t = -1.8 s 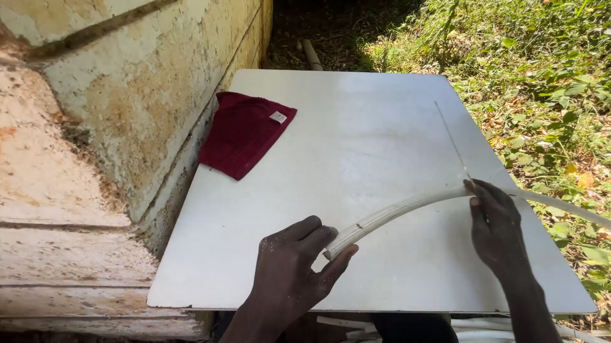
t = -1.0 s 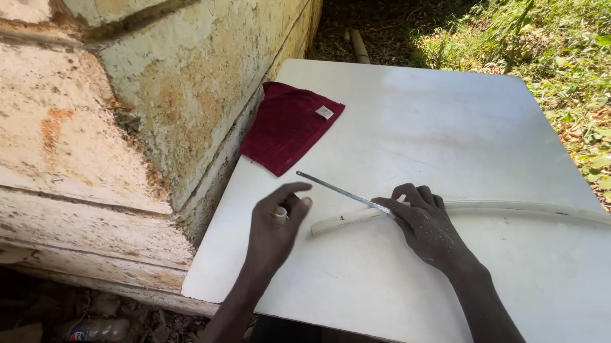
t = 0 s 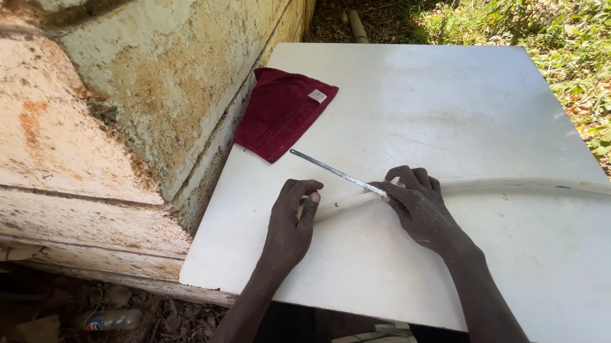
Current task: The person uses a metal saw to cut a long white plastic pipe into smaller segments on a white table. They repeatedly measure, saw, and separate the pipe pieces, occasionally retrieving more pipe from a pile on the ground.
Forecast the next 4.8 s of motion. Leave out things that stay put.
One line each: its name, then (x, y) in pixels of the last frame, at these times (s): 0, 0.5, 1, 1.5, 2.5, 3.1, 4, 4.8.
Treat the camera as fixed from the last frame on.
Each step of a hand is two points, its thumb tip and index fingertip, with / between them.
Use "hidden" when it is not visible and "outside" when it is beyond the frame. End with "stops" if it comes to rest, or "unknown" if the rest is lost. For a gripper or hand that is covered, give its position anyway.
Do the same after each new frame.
long curved white plastic pipe: (466, 184) (450, 188) (447, 189) (452, 187) (446, 187) (460, 175) stops
metal hacksaw blade: (339, 173) (342, 175) (344, 173) (345, 172) (370, 136) (360, 218) (358, 214) (359, 212)
short white pipe piece: (305, 200) (262, 250) (324, 214) (327, 210) (321, 213) (317, 211) hidden (326, 224)
left hand: (312, 193)/(323, 186) (248, 249)/(270, 237) (321, 223)/(321, 209) (324, 219)/(321, 206) (324, 222)/(322, 214) (321, 219)/(321, 215) (329, 205)/(337, 187) (318, 224)/(343, 207)
right hand: (384, 199)/(373, 192) (391, 199)/(373, 189) (390, 198)/(371, 188) (386, 200)/(377, 191) (413, 192)/(395, 174) (394, 267)/(386, 247) (395, 291)/(379, 251) (391, 276)/(382, 246)

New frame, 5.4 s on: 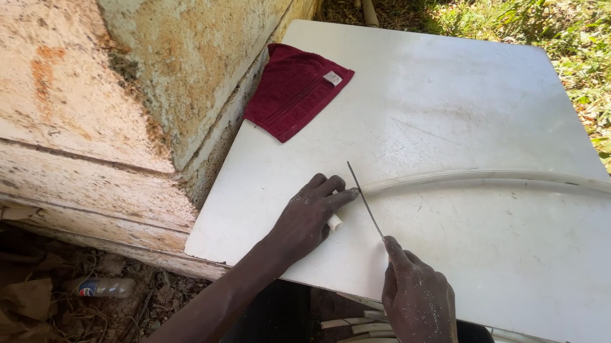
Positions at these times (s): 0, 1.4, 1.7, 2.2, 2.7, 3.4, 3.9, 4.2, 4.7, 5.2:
long curved white plastic pipe: (479, 174) (458, 170) (451, 170) (457, 170) (456, 172) (447, 169) (445, 167) (438, 169) stops
metal hacksaw blade: (367, 203) (356, 183) (356, 186) (351, 171) (354, 190) (347, 171) (350, 171) (350, 177) (342, 162) (341, 163)
short white pipe piece: (333, 221) (336, 217) (336, 219) (338, 218) (334, 215) (335, 216) (336, 212) (334, 214) (334, 211) (331, 208)
left hand: (322, 211)/(352, 195) (321, 211)/(349, 192) (322, 207)/(347, 192) (325, 215)/(356, 198) (316, 214)/(344, 192) (317, 211)/(348, 192) (316, 212)/(335, 194) (317, 208)/(333, 202) (318, 206)/(332, 197) (320, 204)/(335, 190)
right hand: (393, 269)/(386, 239) (377, 235)/(372, 214) (377, 235)/(371, 214) (372, 226)/(366, 204) (387, 253)/(366, 208) (377, 226)/(354, 183) (380, 230)/(360, 188) (381, 236)/(358, 195) (371, 213)/(349, 177) (369, 218)/(350, 181)

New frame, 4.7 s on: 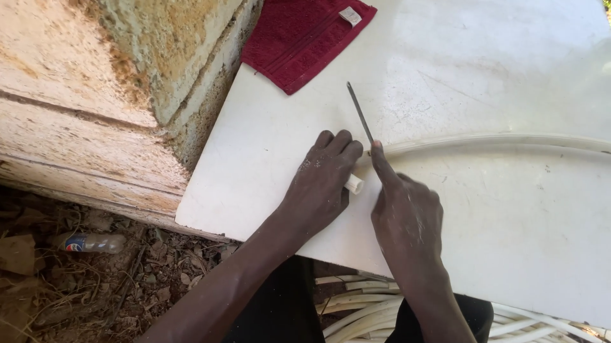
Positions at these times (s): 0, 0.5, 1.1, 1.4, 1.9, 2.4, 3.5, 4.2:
metal hacksaw blade: (366, 126) (363, 126) (379, 163) (382, 165) (381, 166) (374, 135) (381, 157) (369, 126)
short white pipe piece: (354, 184) (349, 179) (313, 172) (359, 170) stops
left hand: (335, 177)/(354, 168) (335, 174)/(354, 159) (321, 167)/(332, 148) (334, 174)/(355, 162) (337, 176)/(356, 163) (346, 173)/(352, 163) (347, 170)/(352, 156) (350, 173)/(347, 172)
right hand: (394, 187)/(373, 144) (391, 192)/(371, 149) (412, 250)/(392, 186) (417, 252)/(392, 188) (412, 245)/(394, 190) (407, 210)/(388, 158) (416, 241)/(394, 186) (399, 201)/(379, 149)

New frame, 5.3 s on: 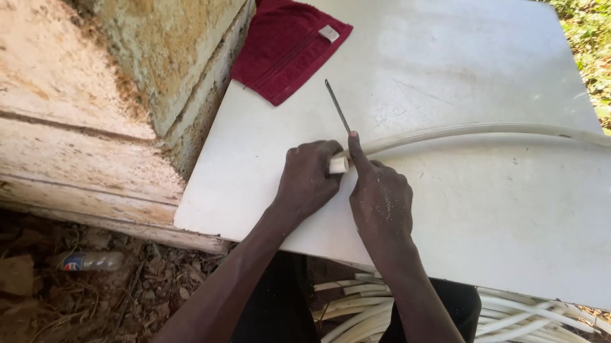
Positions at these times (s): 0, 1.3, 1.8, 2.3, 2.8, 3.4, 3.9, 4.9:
long curved white plastic pipe: (468, 129) (489, 127) (492, 122) (499, 120) (482, 115) (484, 111) (487, 115) (506, 112)
metal hacksaw blade: (345, 120) (344, 116) (346, 119) (349, 129) (349, 154) (331, 106) (355, 170) (351, 158)
short white pipe piece: (338, 165) (334, 164) (330, 166) (321, 160) (308, 150) (307, 150) (302, 144) (294, 144)
left hand: (337, 168)/(342, 158) (347, 160)/(347, 161) (348, 158)/(338, 170) (344, 148)/(340, 158) (332, 136)/(328, 151) (333, 133)/(331, 151) (325, 126)/(325, 147) (318, 128)/(330, 140)
right hand: (370, 180)/(354, 140) (376, 185)/(365, 161) (380, 195)/(364, 154) (380, 213)/(369, 172) (382, 244)/(375, 203) (361, 183)/(348, 145) (377, 241)/(384, 209) (374, 246)/(378, 212)

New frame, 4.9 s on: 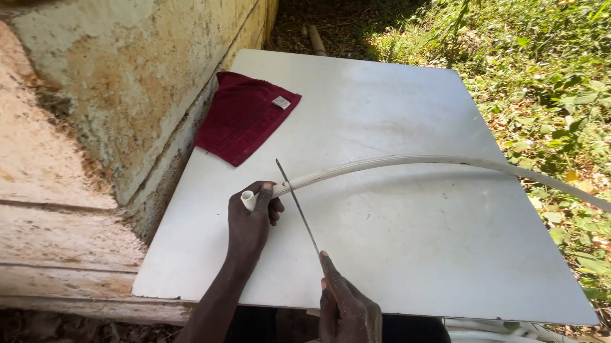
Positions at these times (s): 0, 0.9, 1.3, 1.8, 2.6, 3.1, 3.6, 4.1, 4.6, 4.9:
long curved white plastic pipe: (412, 159) (427, 159) (429, 159) (432, 159) (425, 158) (423, 160) (419, 163) (410, 161) (410, 161) (412, 166)
metal hacksaw blade: (299, 208) (299, 209) (300, 210) (301, 209) (304, 209) (302, 209) (308, 214) (300, 199) (294, 197) (276, 161)
short white pipe piece: (249, 200) (265, 201) (268, 200) (268, 201) (268, 203) (268, 205) (272, 207) (271, 201) (262, 198) (263, 202)
left hand: (268, 184)/(281, 193) (292, 192)/(288, 189) (292, 190)/(291, 198) (288, 187)/(292, 198) (282, 191)/(288, 205) (283, 192)/(287, 207) (295, 193)/(294, 207) (291, 189)/(282, 210) (286, 186)/(280, 206) (287, 192)/(279, 215)
right hand: (328, 286)/(326, 253) (329, 288)/(324, 255) (329, 287)/(325, 257) (330, 285)/(325, 257) (335, 287)/(331, 256) (337, 284)/(329, 257) (356, 291)/(336, 259) (342, 281)/(321, 239) (334, 283)/(315, 241) (314, 235)/(296, 200)

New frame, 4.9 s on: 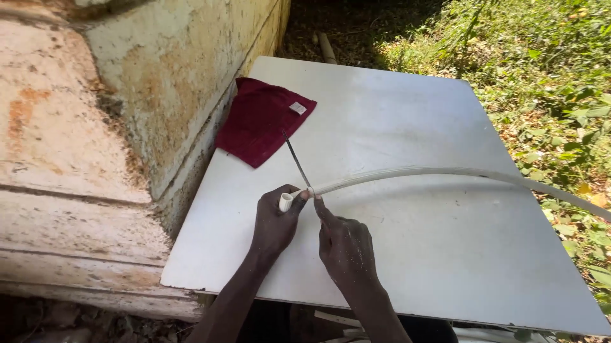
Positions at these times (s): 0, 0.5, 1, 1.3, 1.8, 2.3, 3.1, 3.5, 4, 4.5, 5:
metal hacksaw blade: (298, 163) (296, 163) (305, 174) (310, 180) (300, 163) (295, 162) (321, 213) (331, 217) (334, 209) (321, 205) (317, 190)
short white pipe piece: (285, 202) (280, 203) (283, 200) (283, 202) (274, 197) (265, 198) (269, 200) (300, 212) stops
left hand: (309, 193)/(300, 215) (298, 185)/(292, 210) (303, 184)/(300, 208) (303, 184)/(303, 208) (296, 183)/(297, 207) (290, 181)/(297, 200) (291, 182)/(302, 197) (320, 205)/(318, 197) (315, 201)/(309, 209) (318, 201)/(311, 212) (318, 196)/(307, 208)

